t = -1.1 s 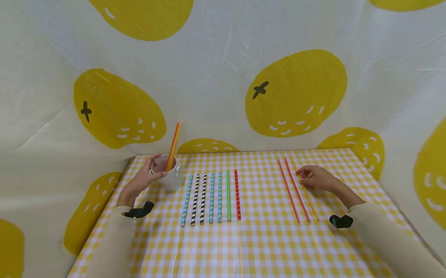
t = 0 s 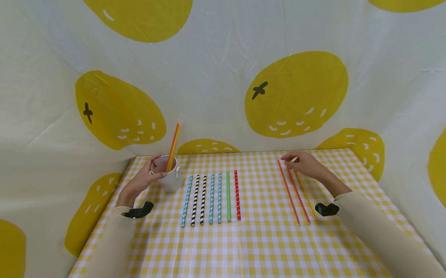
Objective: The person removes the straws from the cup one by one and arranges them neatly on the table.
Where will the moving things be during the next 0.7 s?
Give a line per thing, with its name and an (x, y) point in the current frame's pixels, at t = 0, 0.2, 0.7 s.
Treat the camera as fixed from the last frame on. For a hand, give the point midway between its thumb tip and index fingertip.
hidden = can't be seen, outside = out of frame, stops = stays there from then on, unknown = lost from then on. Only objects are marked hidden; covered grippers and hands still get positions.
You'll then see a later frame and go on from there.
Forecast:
right hand: (288, 162) (280, 160) (260, 154)

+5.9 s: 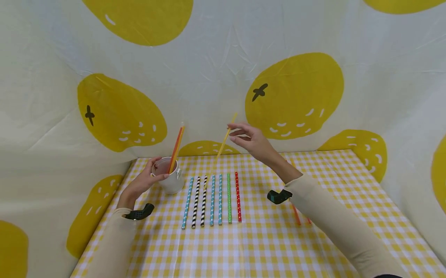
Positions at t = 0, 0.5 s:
yellow plastic straw: (220, 151) (251, 161)
right hand: (234, 133) (253, 142)

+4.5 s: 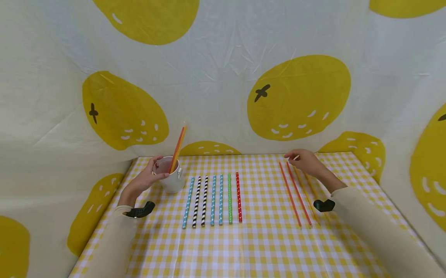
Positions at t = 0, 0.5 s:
right hand: (292, 160) (268, 155)

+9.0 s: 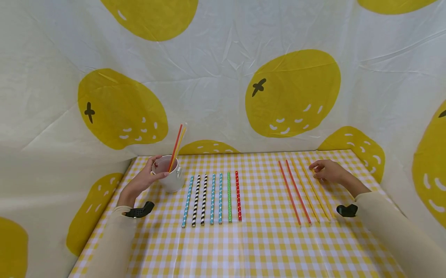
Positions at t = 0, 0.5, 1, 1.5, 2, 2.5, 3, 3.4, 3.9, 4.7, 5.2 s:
right hand: (317, 173) (317, 172) (309, 161) (288, 154) (271, 151) (256, 151) (241, 150) (229, 150) (214, 152) (188, 154) (184, 154)

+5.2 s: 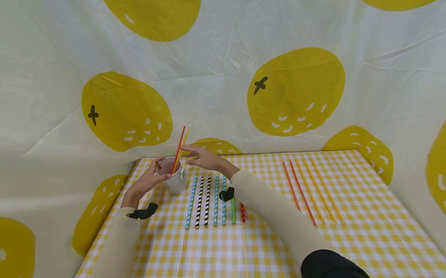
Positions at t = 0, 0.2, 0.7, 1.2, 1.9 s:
yellow plastic straw: (183, 149) (184, 149) (190, 146) (199, 138) (235, 145)
right hand: (186, 155) (188, 155) (197, 150) (210, 139) (241, 134)

